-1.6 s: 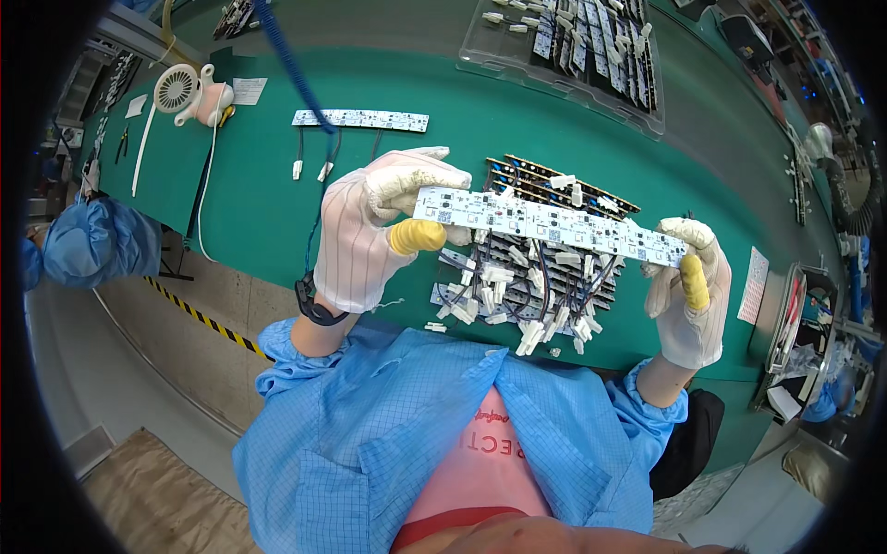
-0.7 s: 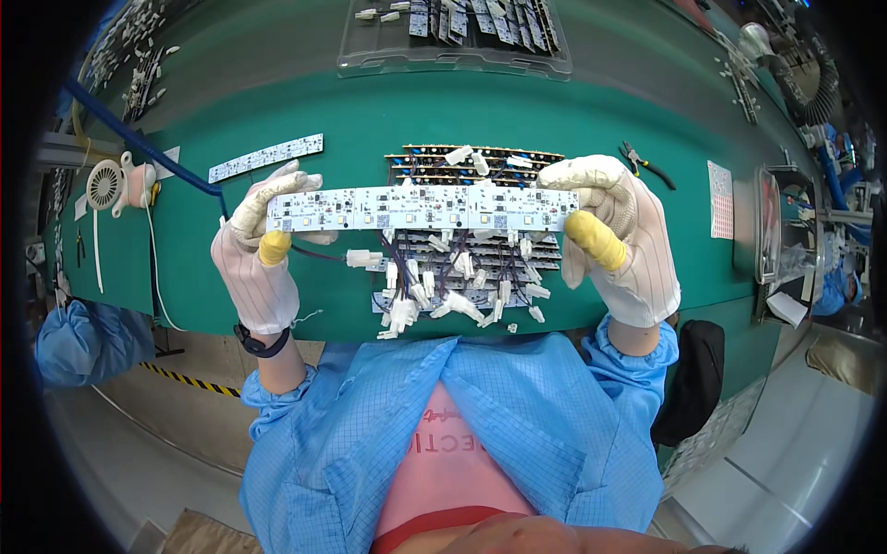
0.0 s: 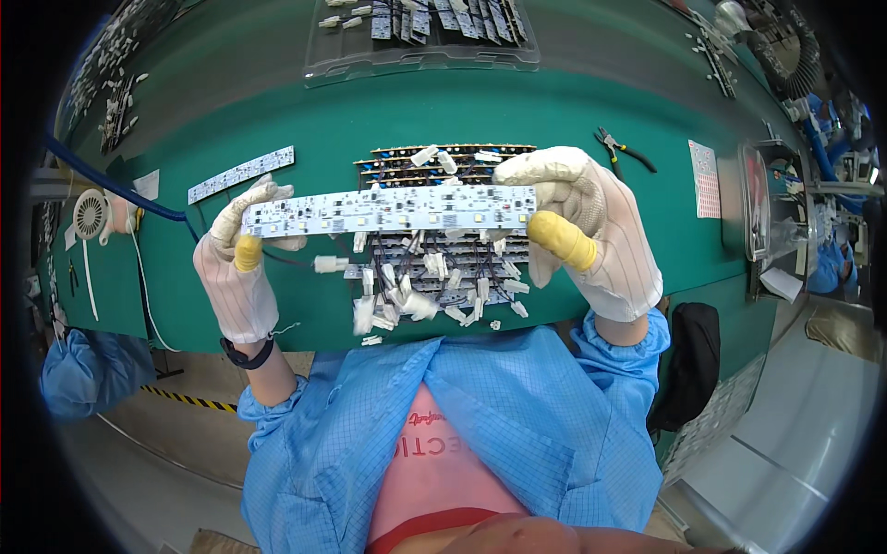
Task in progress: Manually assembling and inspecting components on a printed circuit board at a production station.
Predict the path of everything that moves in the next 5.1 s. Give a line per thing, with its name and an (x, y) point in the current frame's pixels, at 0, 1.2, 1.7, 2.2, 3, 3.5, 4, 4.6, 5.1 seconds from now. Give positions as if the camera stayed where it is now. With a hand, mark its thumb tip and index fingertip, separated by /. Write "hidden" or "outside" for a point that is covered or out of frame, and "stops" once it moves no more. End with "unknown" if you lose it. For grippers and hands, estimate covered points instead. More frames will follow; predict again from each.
long white LED circuit board with wire connectors: (388, 209) (373, 190) (384, 194) (374, 195) (394, 179) (409, 167) (411, 170) (410, 137) (410, 99)
left hand: (255, 217)/(262, 181) (275, 234)/(274, 178) (281, 206)/(277, 170) (264, 243)/(276, 186) (291, 217)/(288, 176) (319, 200)/(314, 159) (322, 203)/(314, 161) (280, 163)/(294, 117) (308, 128)/(326, 120)
right hand: (537, 226)/(509, 170) (520, 174)/(512, 151) (526, 208)/(518, 164) (524, 176)/(514, 149) (534, 181)/(526, 150) (547, 165)/(530, 125) (550, 171)/(532, 130) (547, 138)/(524, 111) (549, 84)/(547, 65)

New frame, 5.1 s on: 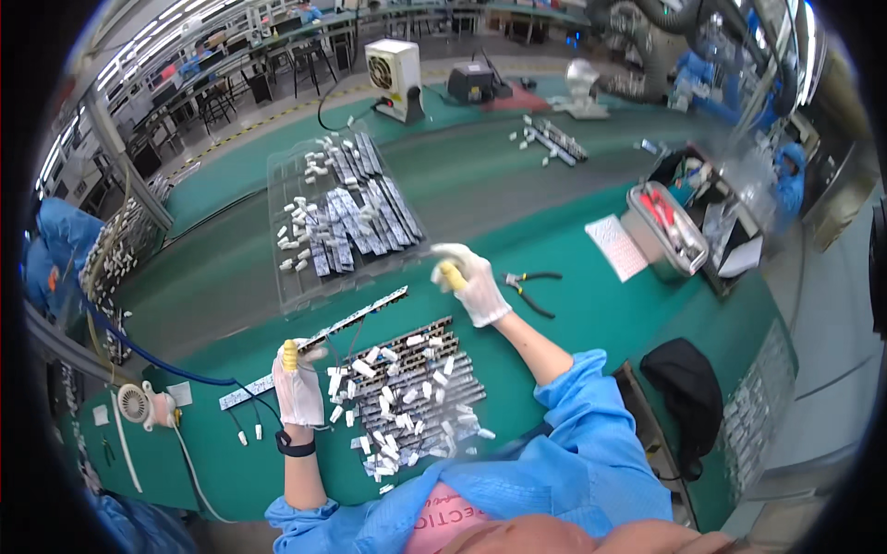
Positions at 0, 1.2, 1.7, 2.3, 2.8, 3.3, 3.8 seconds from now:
long white LED circuit board with wire connectors: (355, 317) (363, 299) (350, 352) (397, 390) (381, 385) (384, 388) (408, 371)
left hand: (295, 353)/(306, 345) (309, 341)/(331, 339) (285, 385)/(298, 373) (356, 437)/(335, 394) (341, 430)/(322, 395) (346, 437)/(327, 401) outside
right hand: (438, 268)/(433, 253) (455, 276)/(447, 268) (453, 332)/(425, 299) (477, 344)/(463, 320) (463, 339)/(448, 315) (463, 339)/(452, 317) (473, 328)/(460, 307)

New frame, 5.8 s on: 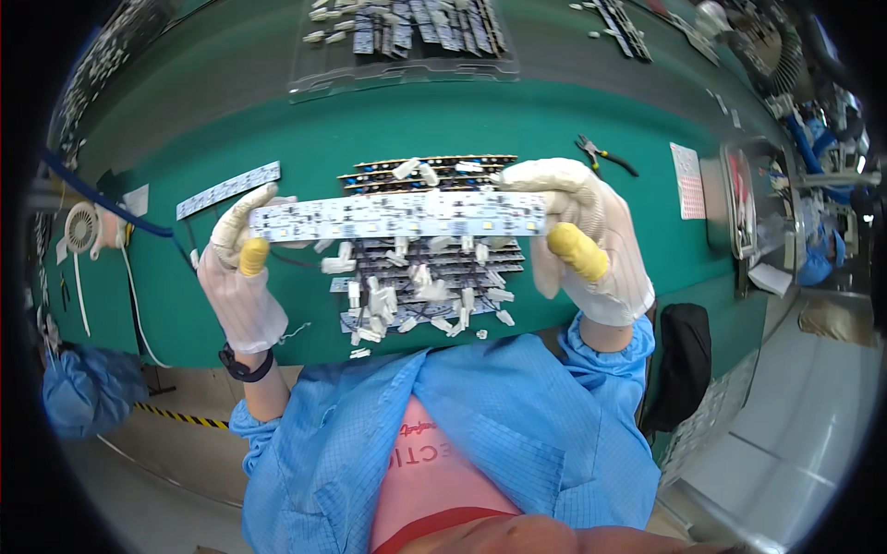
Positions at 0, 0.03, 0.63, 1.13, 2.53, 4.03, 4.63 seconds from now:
long white LED circuit board with wire connectors: (398, 215) (400, 215) (393, 216) (391, 202) (382, 214) (380, 195) (223, 174)
left hand: (259, 230)/(266, 191) (258, 226)/(269, 189) (273, 259)/(265, 199) (282, 228)/(264, 184) (257, 205)/(249, 176) (254, 224)/(273, 190) (172, 189)/(161, 167)
right hand: (560, 223)/(522, 172) (558, 227)/(517, 174) (551, 199)/(528, 161) (538, 210)/(519, 170) (529, 237)/(492, 189) (524, 164)/(499, 164) (560, 64)/(594, 32)

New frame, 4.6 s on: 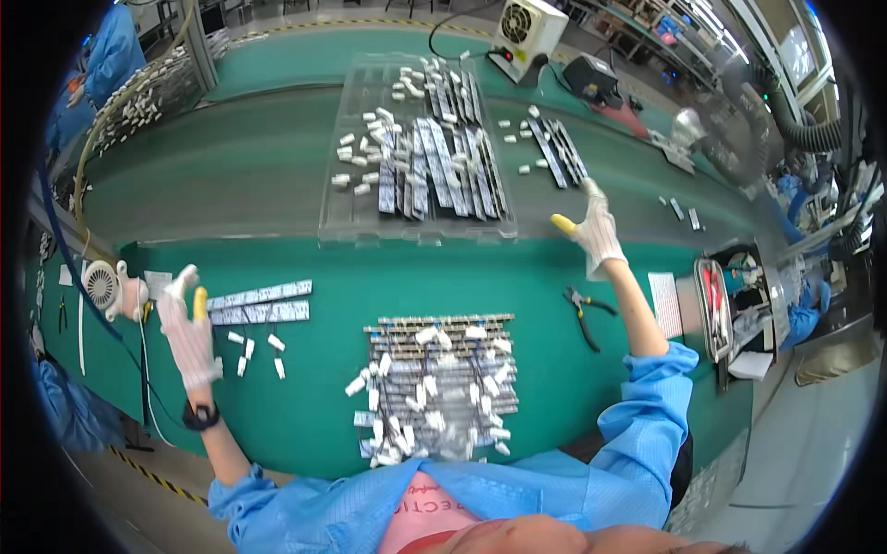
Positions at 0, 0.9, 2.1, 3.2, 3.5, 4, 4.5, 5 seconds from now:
long white LED circuit board with wire connectors: (572, 151) (503, 235) hidden (299, 423) stops
long white LED circuit board with wire connectors: (561, 152) (504, 230) hidden hidden hidden hidden hidden hidden
long white LED circuit board with wire connectors: (549, 154) (502, 233) hidden hidden hidden hidden hidden hidden
left hand: (205, 297)/(197, 273) (366, 306)/(368, 298) (438, 390)/(422, 409) (154, 289)/(154, 275) (223, 272)/(218, 263) (357, 250)/(346, 238) (384, 268)/(375, 244) (422, 350)/(410, 336)
right hand: (553, 216)/(583, 182) (519, 242)/(496, 223) (416, 347)/(384, 325) (457, 346)/(433, 324) (373, 387)/(330, 367) (305, 397)/(268, 391) (383, 368)/(368, 377) (453, 409)/(416, 391)

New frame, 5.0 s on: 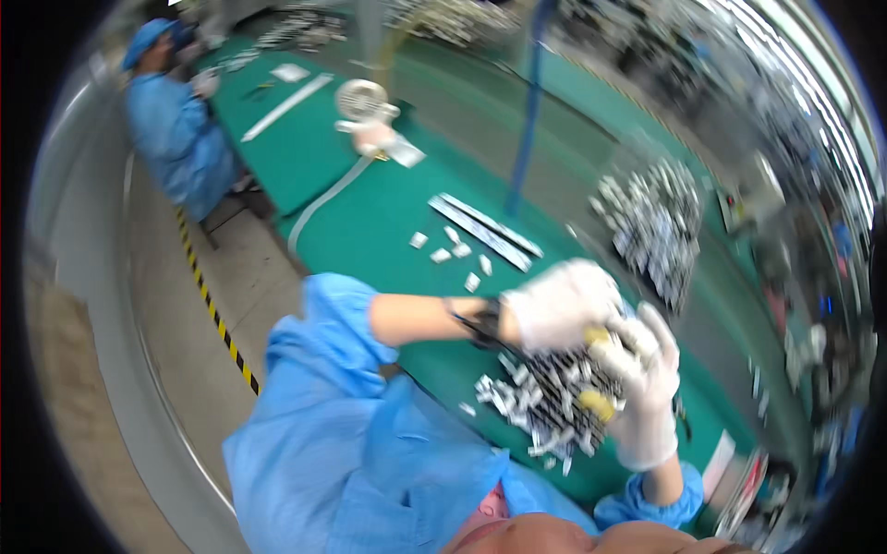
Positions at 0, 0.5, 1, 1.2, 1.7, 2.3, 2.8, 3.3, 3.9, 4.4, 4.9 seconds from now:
long white LED circuit board with wire connectors: (571, 284) (571, 284) (661, 306) (601, 359) (621, 367) (617, 361) (610, 360) (584, 361) (567, 352) (589, 352) (604, 345)
left hand: (601, 333)/(601, 318) (544, 404)/(584, 359) (529, 240)/(550, 226) (486, 234)/(559, 272) (554, 372)/(562, 326) (549, 371)/(556, 331) (549, 345)/(554, 311) (529, 318)/(535, 288) (529, 289)/(527, 278) (536, 327)/(545, 290) (548, 335)/(554, 288)
right hand: (597, 384)/(604, 344) (646, 348)/(657, 329) (673, 373)/(680, 352) (662, 398)/(656, 390) (667, 403)/(662, 387) (676, 411)/(668, 390) (675, 408)/(669, 387) (659, 403)/(657, 387) (662, 403)/(651, 379) (654, 393)/(655, 376) (659, 387)/(655, 371)

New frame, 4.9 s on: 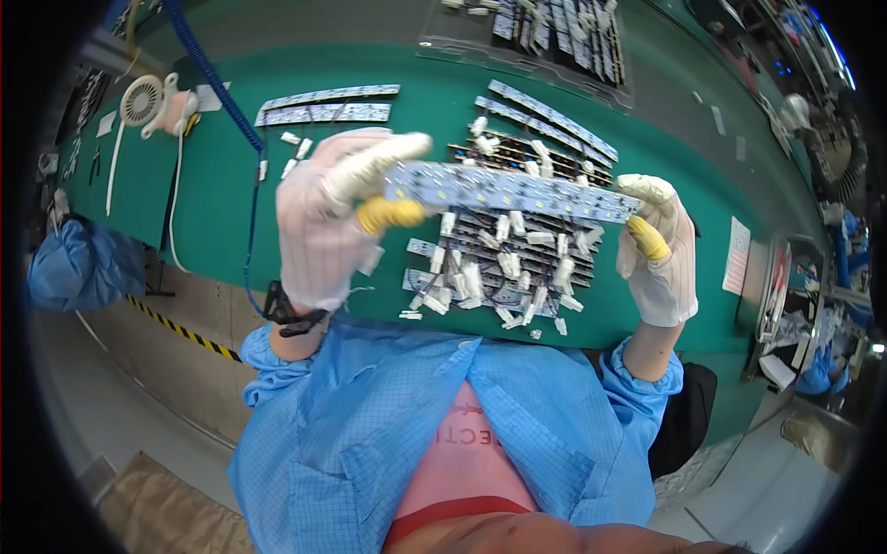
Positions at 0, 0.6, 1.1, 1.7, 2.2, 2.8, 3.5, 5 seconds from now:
long white LED circuit board with wire connectors: (514, 191) (507, 196) (531, 191) (522, 184) (501, 180) (525, 186) (394, 93) (368, 73)
small short circuit board with connector: (740, 148) (740, 148) (740, 148) (740, 148) (740, 148) (740, 148) (740, 148) (585, 267)
left hand: (424, 213)/(407, 141) (428, 221)/(414, 159) (388, 145)/(389, 116) (387, 170)/(384, 125) (393, 190)/(399, 160) (343, 140)/(366, 136) (282, 99)/(297, 74) (539, 301)/(573, 225)
right hand: (637, 216)/(624, 186) (637, 213)/(619, 179) (615, 253)/(598, 200) (626, 215)/(610, 183) (635, 189)/(602, 175) (637, 208)/(601, 217) (628, 212)/(617, 166) (557, 291)/(573, 174)

